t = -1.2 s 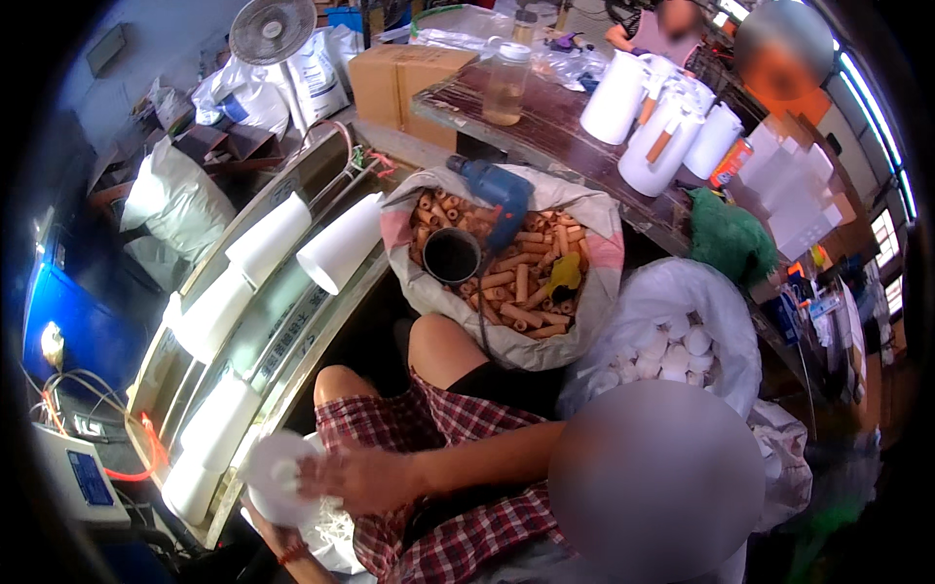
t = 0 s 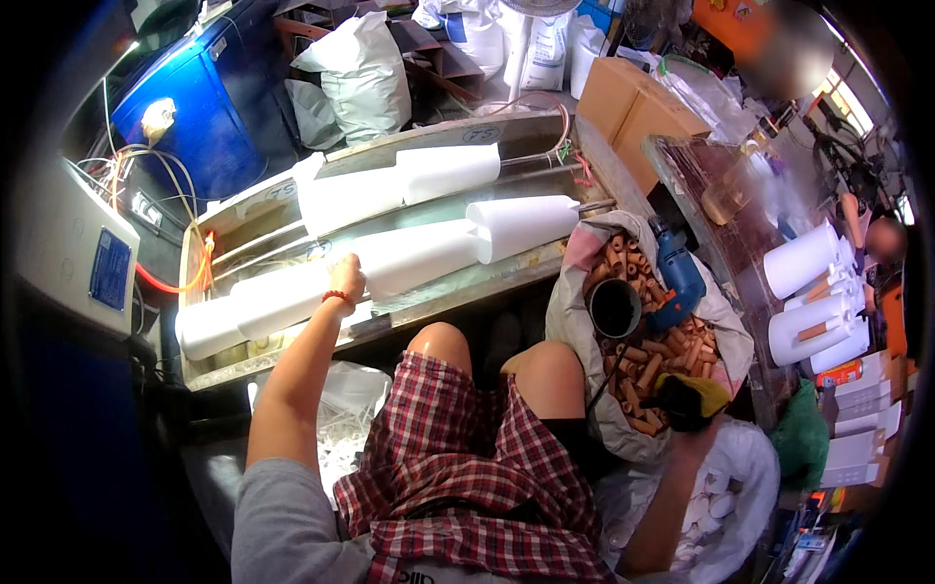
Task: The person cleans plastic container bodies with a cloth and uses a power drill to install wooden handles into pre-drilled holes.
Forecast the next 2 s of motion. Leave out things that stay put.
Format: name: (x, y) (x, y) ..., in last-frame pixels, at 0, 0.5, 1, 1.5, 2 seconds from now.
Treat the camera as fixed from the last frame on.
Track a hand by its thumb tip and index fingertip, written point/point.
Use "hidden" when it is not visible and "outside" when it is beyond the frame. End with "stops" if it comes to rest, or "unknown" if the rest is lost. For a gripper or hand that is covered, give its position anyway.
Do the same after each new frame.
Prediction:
white plastic container body: (285, 298) (251, 291) (270, 226) (374, 195) (456, 198)
yellow and black cloth: (690, 399) (647, 411) (646, 405) (453, 180) (457, 180)
left hand: (352, 267)/(350, 265) (308, 282)/(308, 268) (296, 235)/(284, 211) (376, 195)/(352, 174) (407, 212)/(397, 194)
right hand: (717, 403)/(707, 383) (678, 408)/(664, 388) (669, 397)/(654, 379) (454, 174)/(457, 168) (446, 191)/(446, 158)

